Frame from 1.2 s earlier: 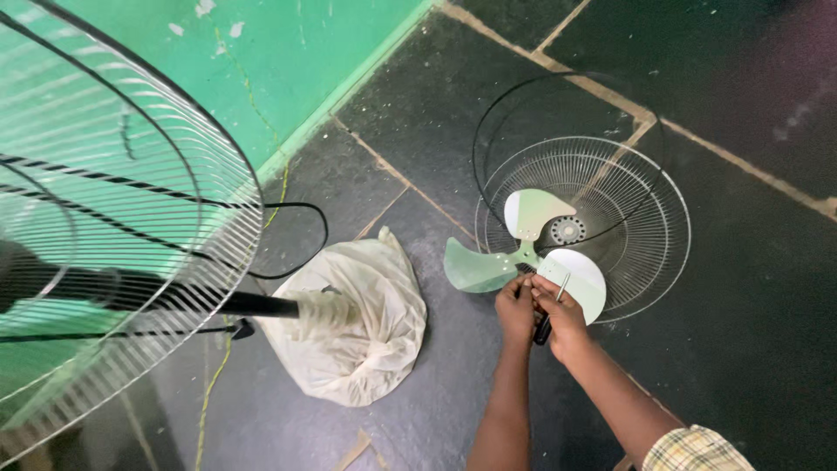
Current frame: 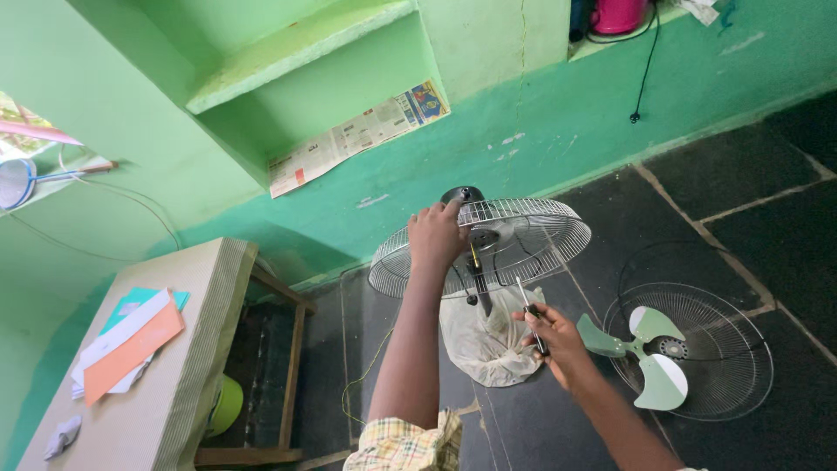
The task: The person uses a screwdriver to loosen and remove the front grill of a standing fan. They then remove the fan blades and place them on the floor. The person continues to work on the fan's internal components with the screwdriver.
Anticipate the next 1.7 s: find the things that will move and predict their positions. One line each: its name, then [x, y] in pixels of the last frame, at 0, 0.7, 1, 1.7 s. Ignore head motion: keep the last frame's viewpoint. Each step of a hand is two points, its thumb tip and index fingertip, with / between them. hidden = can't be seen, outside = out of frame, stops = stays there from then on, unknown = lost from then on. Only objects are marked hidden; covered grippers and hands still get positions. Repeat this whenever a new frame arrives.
left hand: [469, 226]/[461, 198] [467, 219]/[460, 194] [470, 219]/[459, 198] [460, 194]/[456, 184]
right hand: [530, 318]/[527, 308] [549, 305]/[523, 291] [542, 319]/[517, 298] [533, 307]/[521, 290]

